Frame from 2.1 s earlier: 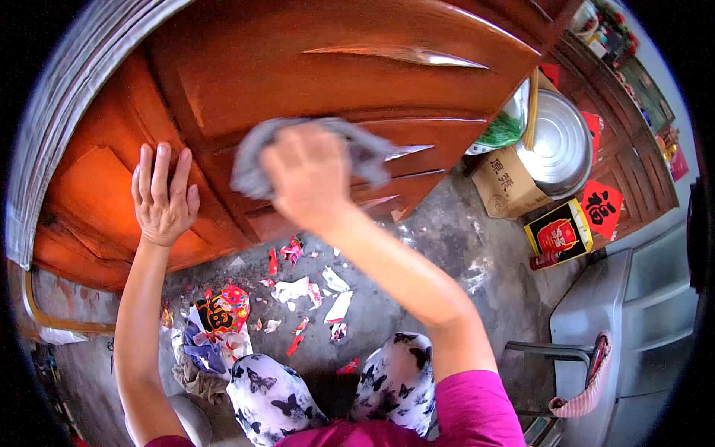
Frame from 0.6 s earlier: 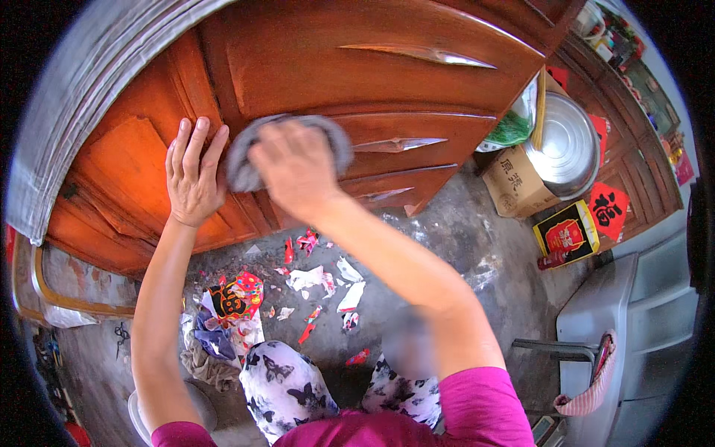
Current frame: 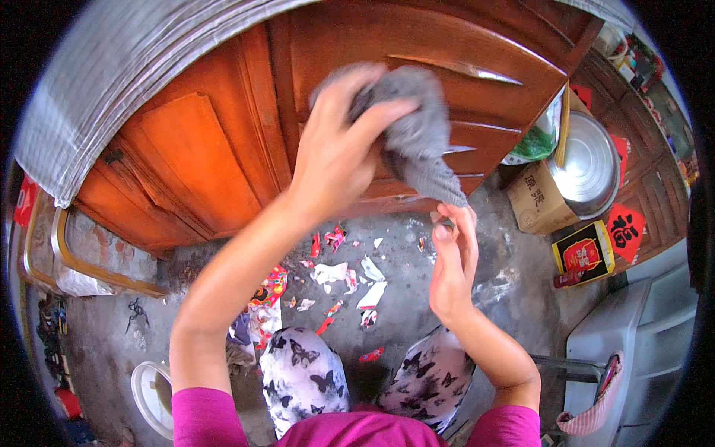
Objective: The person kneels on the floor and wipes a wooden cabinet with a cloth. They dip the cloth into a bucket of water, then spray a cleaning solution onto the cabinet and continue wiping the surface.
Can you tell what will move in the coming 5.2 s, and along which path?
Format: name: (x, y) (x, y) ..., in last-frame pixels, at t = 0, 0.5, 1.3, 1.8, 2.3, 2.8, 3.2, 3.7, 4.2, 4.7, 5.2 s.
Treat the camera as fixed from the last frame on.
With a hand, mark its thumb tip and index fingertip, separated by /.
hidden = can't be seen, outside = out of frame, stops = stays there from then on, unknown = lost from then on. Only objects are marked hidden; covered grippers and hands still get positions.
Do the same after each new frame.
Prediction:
grey cloth: (404, 121) (314, 134) (384, 136) (413, 136) (445, 142) (371, 165) (436, 256) (452, 201) (380, 215) stops
left hand: (368, 133)/(410, 104) (302, 147)/(329, 136) (379, 150)/(411, 143) (406, 160)/(437, 141) (444, 155)/(462, 143) (369, 186)/(400, 172) (448, 232)/(442, 233) (438, 223)/(430, 225) (357, 248)/(351, 231) (339, 237)/(341, 233) (317, 229)/(333, 223)
right hand: (430, 233)/(441, 200) (347, 319)/(335, 312) (380, 366)/(378, 358) (377, 365)/(373, 356) (398, 372)/(385, 353) (388, 382)/(388, 366) (440, 282)/(468, 215) (505, 168)/(512, 169) (386, 188)/(416, 177) (369, 193)/(397, 177) (396, 176)/(425, 173)

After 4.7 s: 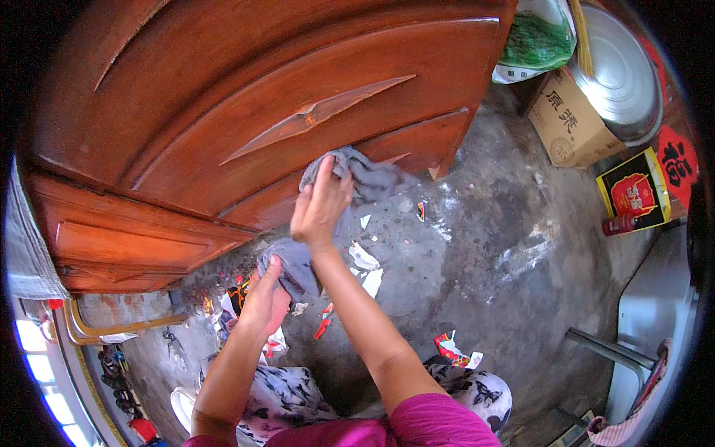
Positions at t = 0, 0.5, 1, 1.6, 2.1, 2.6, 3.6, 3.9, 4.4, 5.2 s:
grey cloth: (322, 212) (307, 222) (307, 236) (289, 253) (290, 246) (284, 249) (298, 253) (268, 259) (255, 207) (252, 223)
left hand: (274, 257)/(289, 244) (236, 261)/(262, 243) (221, 265)/(245, 248) (228, 278)/(242, 261) (249, 281)/(246, 252) (262, 276)/(259, 250) (281, 270)/(282, 252) (243, 261)/(251, 249) (205, 253)/(231, 227) (339, 336)/(338, 321)
right hand: (306, 187)/(336, 155) (331, 157)/(374, 139) (378, 160)/(414, 157) (352, 177)/(362, 171) (363, 205)/(365, 203) (317, 195)/(343, 183) (333, 189)/(363, 178) (277, 229)/(285, 211) (268, 217)/(272, 201) (251, 244)/(236, 239)

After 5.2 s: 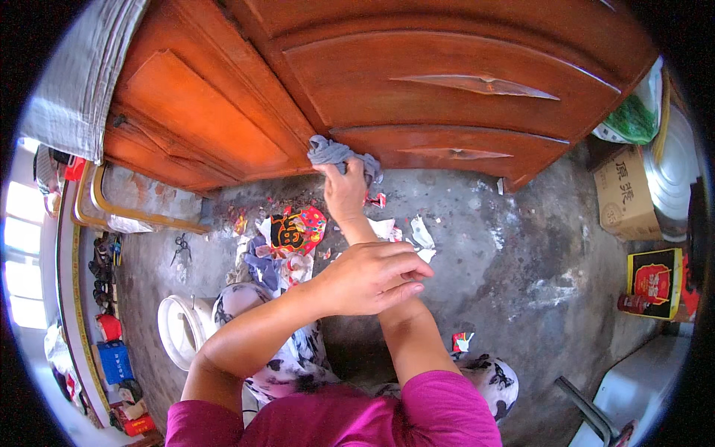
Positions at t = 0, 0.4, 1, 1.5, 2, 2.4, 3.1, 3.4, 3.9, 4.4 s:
grey cloth: (341, 156) (442, 176) (365, 188) (333, 211) (279, 212) (252, 182) (248, 192) (370, 232) (462, 193) (466, 213)
left hand: (417, 291)/(422, 276) (406, 300)/(412, 289) (412, 306)/(420, 293) (381, 302)/(392, 271) (288, 215)/(296, 213) (269, 174)/(284, 192) (271, 178)/(290, 200) (360, 250)/(365, 225) (177, 317)/(183, 315) (234, 314)/(236, 312)
right hand: (329, 176)/(318, 165) (465, 174)/(475, 175) (369, 176)/(359, 171) (332, 197)/(340, 188) (291, 242)/(294, 219) (267, 274)/(257, 267) (334, 229)/(339, 218) (371, 204)/(367, 208) (465, 180)/(468, 182) (468, 201)/(469, 201)

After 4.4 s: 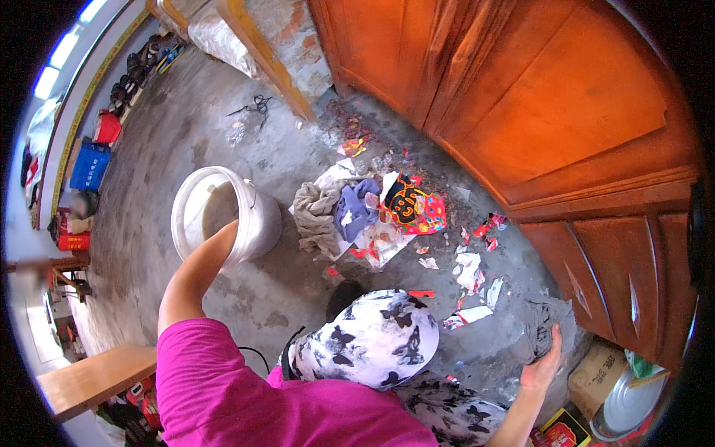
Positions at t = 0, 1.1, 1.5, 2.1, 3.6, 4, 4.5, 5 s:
grey cloth: (546, 327) (541, 316) (542, 313) (540, 316) (542, 320) (543, 322) (544, 321) (549, 326)
small dark scouring pad: hidden (226, 236) (219, 229) hidden hidden (212, 214) (297, 201) (655, 113)
left hand: (266, 220)/(267, 216) (233, 238)/(239, 226) (227, 233)/(232, 220) (224, 244)/(233, 234) (209, 222)/(211, 220) (219, 222)/(220, 222) (305, 213)/(300, 186) (639, 135)/(659, 124)
right hand: (559, 328)/(550, 318) (555, 317)/(552, 304) (555, 314)/(555, 300) (554, 315)/(556, 299) (555, 318)/(558, 303) (554, 319)/(557, 306) (554, 316)/(557, 301) (560, 324)/(564, 308)

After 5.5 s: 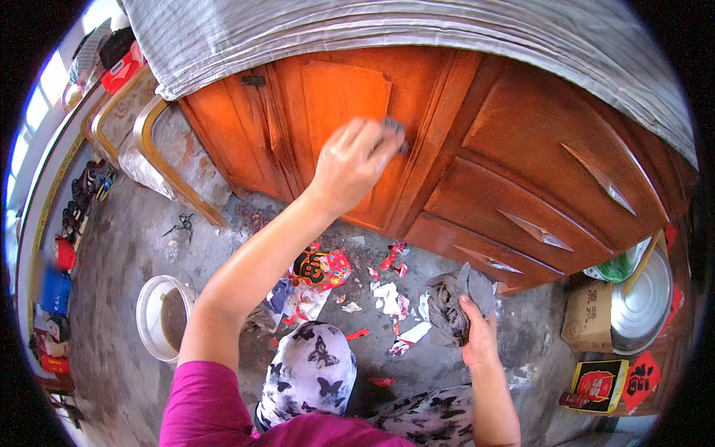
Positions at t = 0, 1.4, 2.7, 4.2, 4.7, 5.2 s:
grey cloth: (459, 305) (446, 306) (306, 218) (441, 294) (434, 295) (433, 293)
small dark scouring pad: (395, 135) (406, 70) (303, 293) (308, 210) (327, 211) (311, 207)
left hand: (388, 143)/(400, 131) (396, 94)/(406, 81) (299, 283)/(300, 280) (311, 218)/(309, 210) (327, 216)/(324, 212) (321, 213)/(319, 212)
right hand: (462, 297)/(464, 285) (440, 307)/(450, 291) (324, 231)/(323, 225) (451, 316)/(458, 297) (444, 317)/(450, 295) (441, 315)/(447, 296)

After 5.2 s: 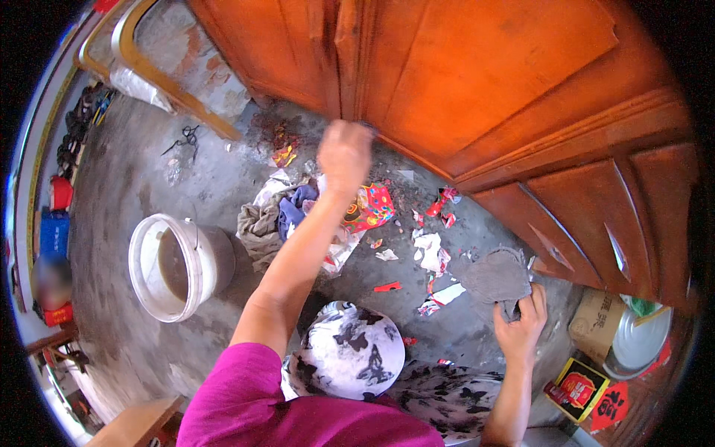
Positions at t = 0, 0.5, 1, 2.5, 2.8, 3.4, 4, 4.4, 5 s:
grey cloth: (497, 279) (497, 286) (497, 289) (486, 289) (486, 281) (483, 289) (484, 294) (496, 301) (491, 298)
small dark scouring pad: (364, 131) (367, 135) (355, 130) (363, 142) (355, 146) (406, 169) (449, 198) (409, 148) (444, 175)
left hand: (375, 141)/(373, 140) (368, 142)/(370, 140) (362, 139)/(362, 136) (365, 142)/(327, 107) (359, 146)/(330, 110) (410, 166)/(406, 166) (449, 189)/(443, 188) (411, 157)/(408, 153) (435, 190)/(447, 182)
right hand: (499, 307)/(513, 290) (500, 314)/(514, 297) (498, 318)/(514, 302) (487, 317)/(502, 303) (488, 311)/(503, 296) (492, 316)/(502, 299) (494, 322)/(506, 307) (497, 331)/(513, 319) (488, 328)/(507, 315)

